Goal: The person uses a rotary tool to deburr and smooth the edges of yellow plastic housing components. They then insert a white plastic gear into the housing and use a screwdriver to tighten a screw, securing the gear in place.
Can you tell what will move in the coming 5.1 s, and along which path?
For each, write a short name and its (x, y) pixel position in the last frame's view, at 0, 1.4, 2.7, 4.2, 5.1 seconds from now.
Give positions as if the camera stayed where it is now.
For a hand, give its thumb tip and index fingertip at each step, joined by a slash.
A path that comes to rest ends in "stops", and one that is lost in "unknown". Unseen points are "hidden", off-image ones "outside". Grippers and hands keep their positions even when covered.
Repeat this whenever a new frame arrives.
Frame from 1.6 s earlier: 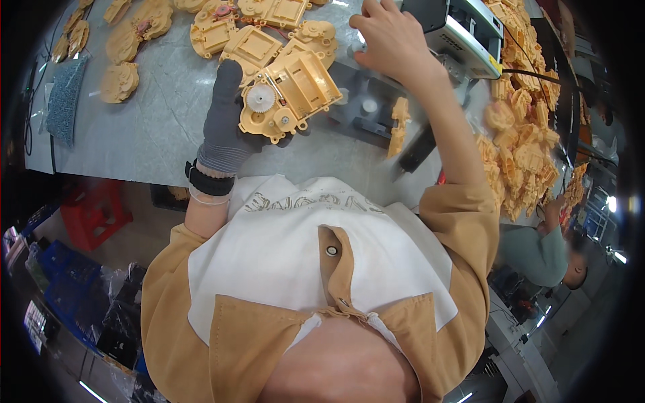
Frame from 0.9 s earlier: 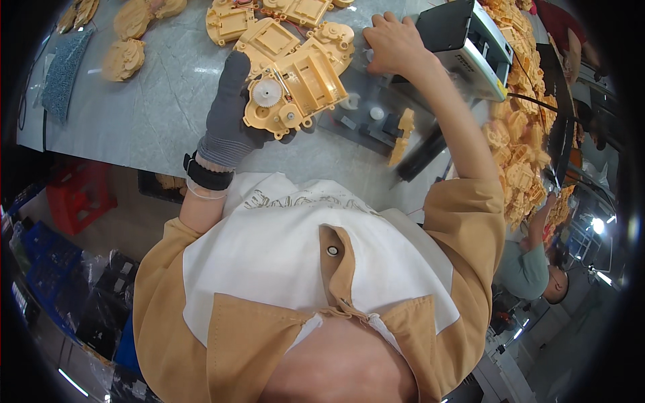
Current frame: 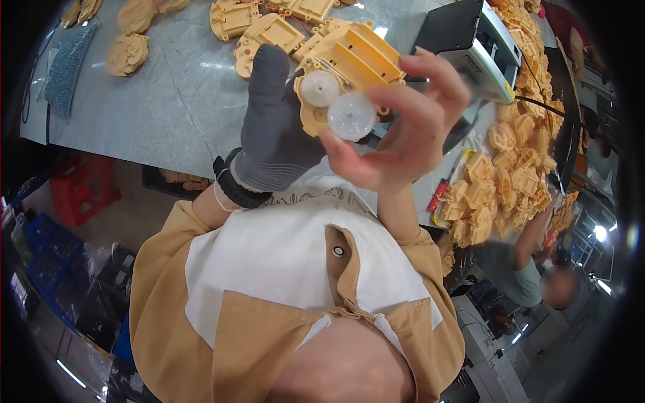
yellow plastic gearbox housing: (346, 76) (343, 71) (357, 66) (354, 67) (348, 61)
white plastic gear: (351, 116) (372, 111) (325, 99) (331, 102) (346, 105)
left hand: (247, 51)/(341, 41) (301, 79)/(331, 62) (250, 39)/(347, 32) (268, 33)/(337, 34) (247, 48)/(340, 32)
right hand: (334, 122)/(378, 85) (395, 114)/(394, 86) (312, 116)/(353, 78) (333, 121)/(352, 84) (339, 121)/(364, 91)

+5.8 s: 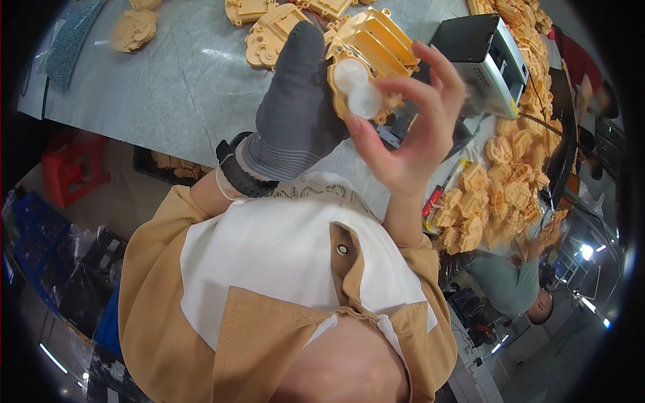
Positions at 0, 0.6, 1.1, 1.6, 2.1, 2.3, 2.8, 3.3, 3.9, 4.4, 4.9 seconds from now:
yellow plastic gearbox housing: (370, 60) (371, 62) (369, 62) (375, 77) (383, 96) (394, 98) (386, 82) (383, 78) (379, 73) (374, 69) (345, 57)
white plastic gear: (365, 101) (366, 98) (420, 98) (387, 118) (371, 116) (376, 122) (374, 113) (372, 110) (377, 109) (369, 104) (328, 83)
left hand: (282, 30)/(363, 28) (282, 27)/(369, 27) (291, 31)/(359, 33) (368, 108)/(365, 55) (339, 45)/(395, 69) (319, 41)/(395, 64) (307, 36)/(384, 49) (313, 35)/(380, 46) (315, 34)/(374, 39) (304, 34)/(374, 39) (259, 27)/(333, 33)
right hand: (354, 117)/(383, 88) (355, 113)/(385, 85) (402, 116)/(434, 80) (406, 133)/(403, 105) (420, 130)/(408, 88) (429, 155)/(430, 110) (401, 142)/(409, 103) (396, 135)/(409, 100) (397, 126)/(412, 98) (437, 137)/(467, 116) (466, 143)/(467, 145)

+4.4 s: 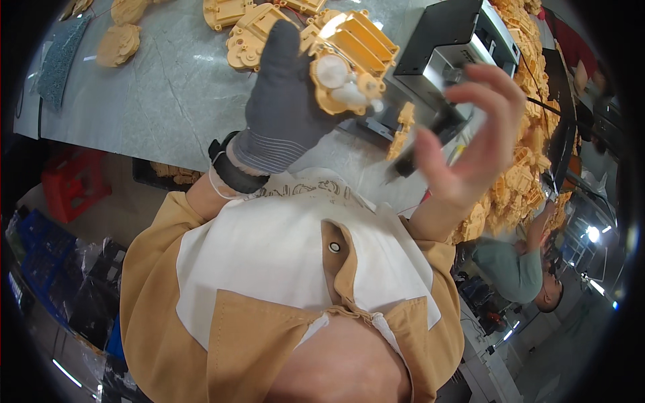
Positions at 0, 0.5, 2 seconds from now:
yellow plastic gearbox housing: (351, 59) (323, 50) (358, 88)
white plastic gear: (349, 95) (308, 78) (341, 121)
left hand: (275, 32)/(350, 29) (232, 31)/(309, 27) (252, 50)/(353, 66)
right hand: (422, 123)/(451, 97) (459, 128)/(460, 130) (411, 170)/(411, 155)

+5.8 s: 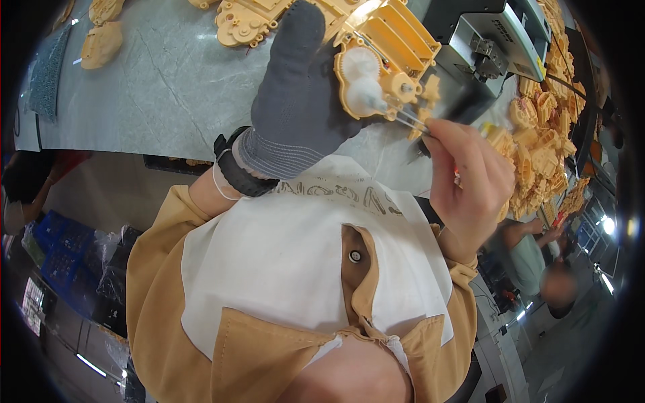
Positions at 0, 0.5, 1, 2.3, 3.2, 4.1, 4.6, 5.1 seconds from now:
yellow plastic gearbox housing: hidden hidden hidden hidden hidden hidden (332, 27) (309, 19)
white plastic gear: (366, 97) (368, 94) (481, 100) (418, 118) (411, 144) (415, 142) (450, 76) (439, 65)
metal tweezers: (419, 125) (421, 123) (473, 127) (433, 143) (413, 173) (420, 166) (465, 100) (457, 89)
right hand: (432, 140)/(437, 126) (434, 137)/(438, 125) (482, 134)/(466, 114) (440, 144)/(430, 133) (427, 167)/(402, 175) (432, 160)/(419, 155) (463, 117)/(466, 112) (459, 104)/(463, 100)

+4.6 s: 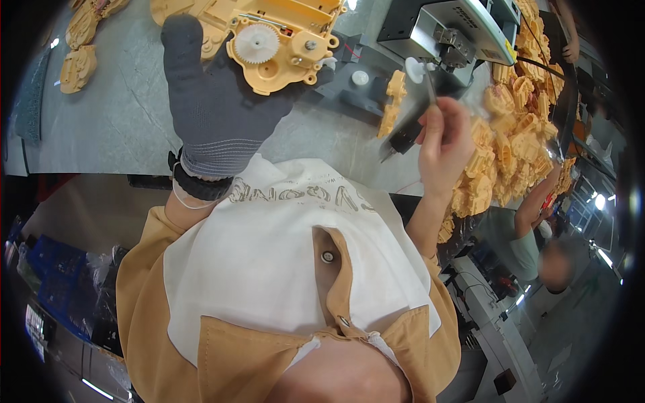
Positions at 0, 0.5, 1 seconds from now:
yellow plastic gearbox housing: (285, 35) (264, 30) (333, 49)
white plastic gear: (414, 70) (402, 61) (373, 63)
metal tweezers: (431, 93) (423, 82) (416, 98)
left hand: (157, 41)/(276, 11) (152, 41)/(248, 15) (318, 83)/(328, 41)
right hand: (431, 110)/(434, 104) (426, 97)/(430, 93) (419, 107)/(427, 101)

